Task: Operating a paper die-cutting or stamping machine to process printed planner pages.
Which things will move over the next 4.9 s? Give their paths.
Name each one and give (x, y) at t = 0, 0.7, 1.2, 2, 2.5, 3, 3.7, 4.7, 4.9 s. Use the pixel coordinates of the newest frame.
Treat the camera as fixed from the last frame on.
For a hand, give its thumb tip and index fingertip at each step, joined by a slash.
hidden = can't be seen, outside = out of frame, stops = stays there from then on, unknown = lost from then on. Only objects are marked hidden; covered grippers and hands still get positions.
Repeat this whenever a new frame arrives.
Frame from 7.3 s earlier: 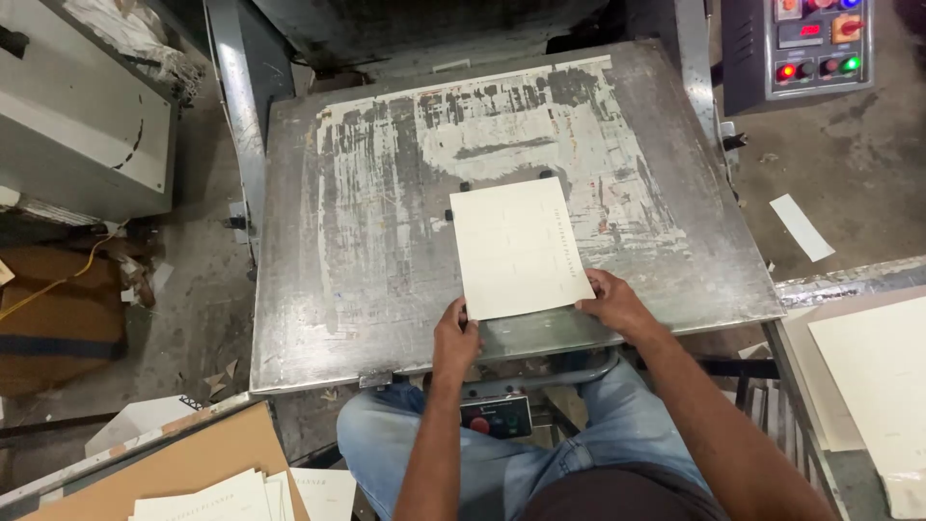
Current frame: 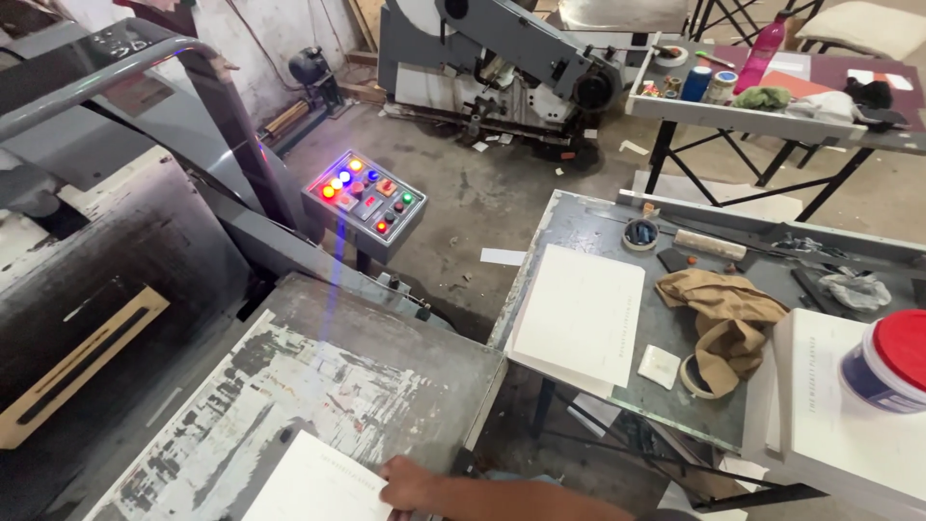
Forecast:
cream printed planner sheets: (318, 489) outside outside hidden hidden hidden hidden outside outside
cream printed planner sheets: (582, 313) (582, 313) (582, 313) (582, 313) (585, 289) (584, 285) (505, 290) outside (371, 508)
left hand: (392, 503)/(392, 479) outside outside unknown
right hand: (385, 495)/(378, 498) (396, 518)/(387, 515) outside (482, 381)/(475, 367) (571, 349)/(563, 320) (575, 338)/(568, 315) (524, 315)/(528, 322) (437, 477)/(427, 468) (417, 457)/(404, 452)

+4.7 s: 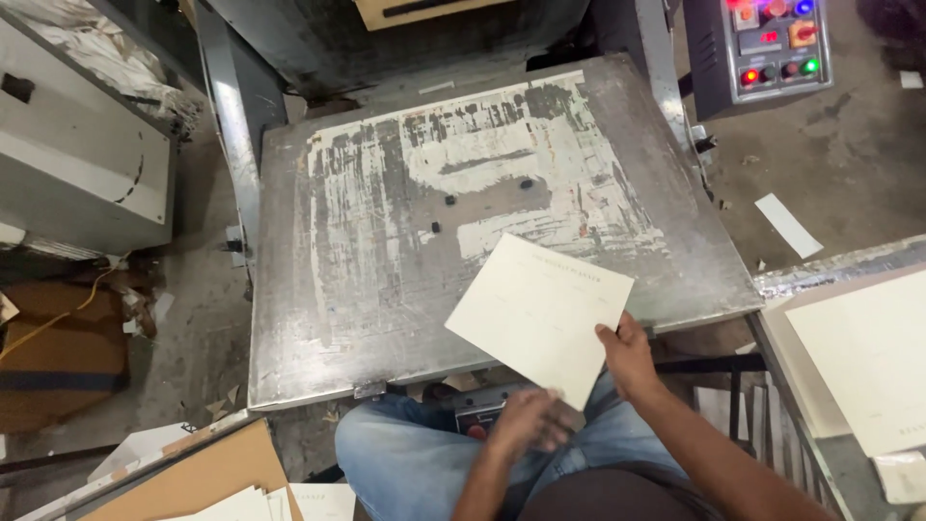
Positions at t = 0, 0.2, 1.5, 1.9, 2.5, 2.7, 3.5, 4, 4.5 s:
cream printed planner sheets: (541, 316) (544, 291) (528, 296) (532, 277) (516, 271) (505, 267) (502, 262) (502, 254) (497, 251)
left hand: (541, 382)/(558, 398) (471, 322)/(458, 309) (455, 326)/(456, 317) (433, 297)/(431, 284) (486, 336)/(484, 324) (467, 331)/(460, 314) (469, 334)/(456, 309) (453, 356)/(449, 349) (513, 420)/(511, 413)
right hand: (598, 326)/(594, 311) (605, 299)/(596, 285) (608, 278)/(600, 262) (625, 261)/(618, 251) (588, 301)/(584, 300) (575, 298)/(577, 286) (561, 316)/(562, 279) stops

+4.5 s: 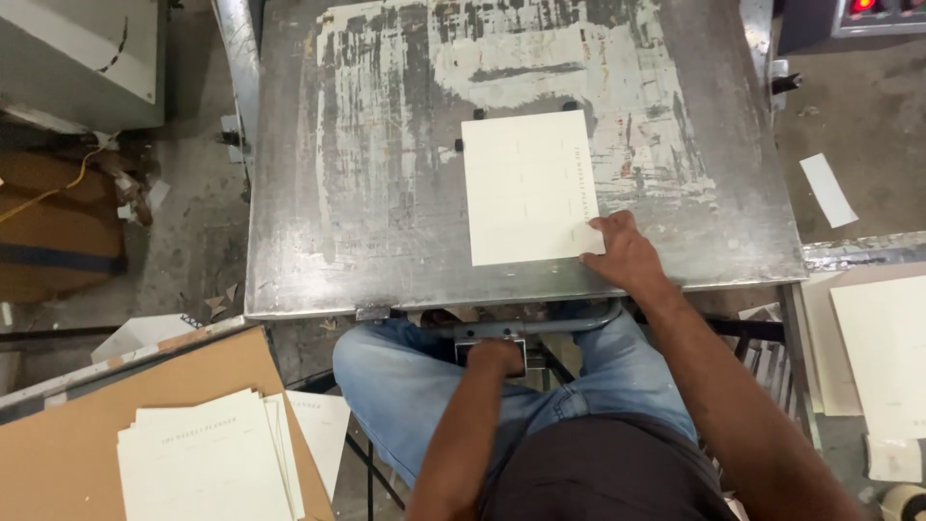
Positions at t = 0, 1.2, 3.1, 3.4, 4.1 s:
cream printed planner sheets: (530, 188) (541, 135) (637, 167) (637, 167) (580, 179)
left hand: (515, 361)/(513, 354) (539, 381)/(532, 363) unknown
right hand: (583, 260)/(596, 221) (588, 181)/(615, 151) (589, 327)/(588, 315) (584, 333)/(577, 320) (615, 219)/(616, 239)

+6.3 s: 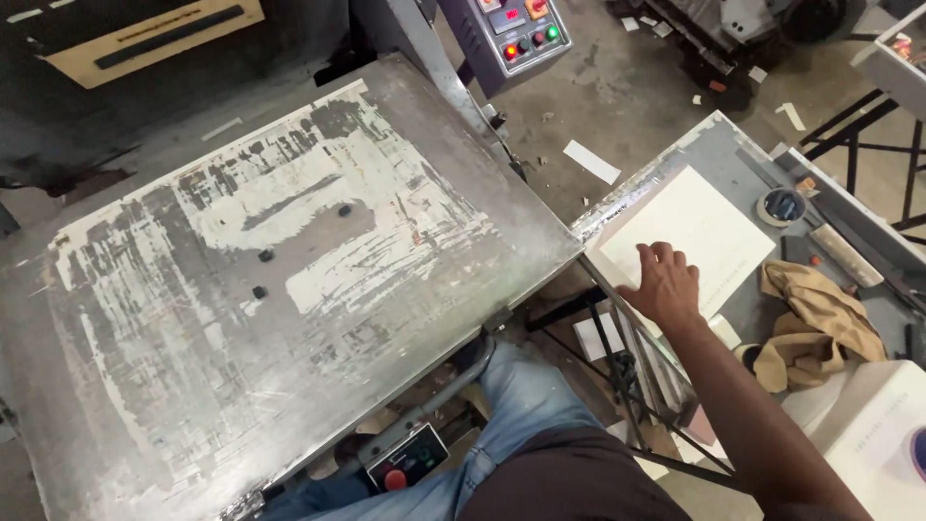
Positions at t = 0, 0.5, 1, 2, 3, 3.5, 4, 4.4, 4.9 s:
cream printed planner sheets: (686, 243) (693, 239) (692, 235) (387, 365) (368, 340) (372, 341) (367, 343) (357, 348) (364, 300)
right hand: (618, 293)/(639, 248) (648, 292)/(653, 265) (654, 279)/(659, 262) (463, 399)/(446, 379) (442, 311)/(431, 303) (438, 307)/(428, 293) (444, 304)/(429, 271) (436, 293)/(421, 281) (460, 287)/(453, 279)

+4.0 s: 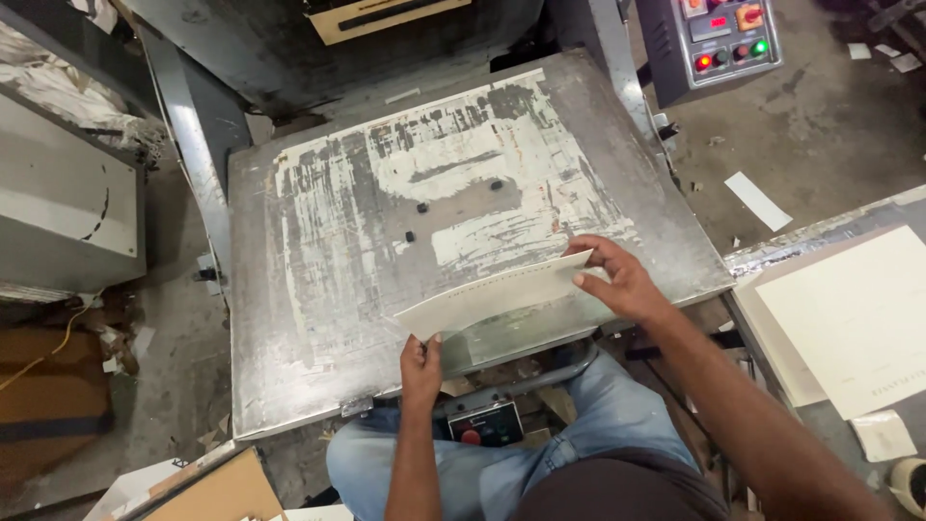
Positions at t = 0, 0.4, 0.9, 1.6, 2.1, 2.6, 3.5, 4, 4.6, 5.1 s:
cream printed planner sheets: (495, 294) (487, 294) (500, 258) (488, 267) (483, 263) (482, 263) (478, 260) (479, 263) hidden hidden
left hand: (438, 336)/(437, 325) (438, 337)/(438, 326) (408, 320)/(396, 299) (455, 336)/(445, 318) (452, 340)/(443, 317) (447, 347)/(433, 334) (516, 437)/(497, 420) (516, 443)/(500, 426) (510, 411)/(514, 399) (518, 398)/(511, 402)
right hand: (577, 278)/(570, 244) (575, 264)/(564, 249) (592, 271)/(586, 263) (550, 307)/(550, 284) (546, 310)/(542, 276) (544, 311)/(539, 278) (541, 308)/(541, 274) (530, 301)/(542, 276) (507, 258)/(511, 228) (588, 390)/(582, 377)

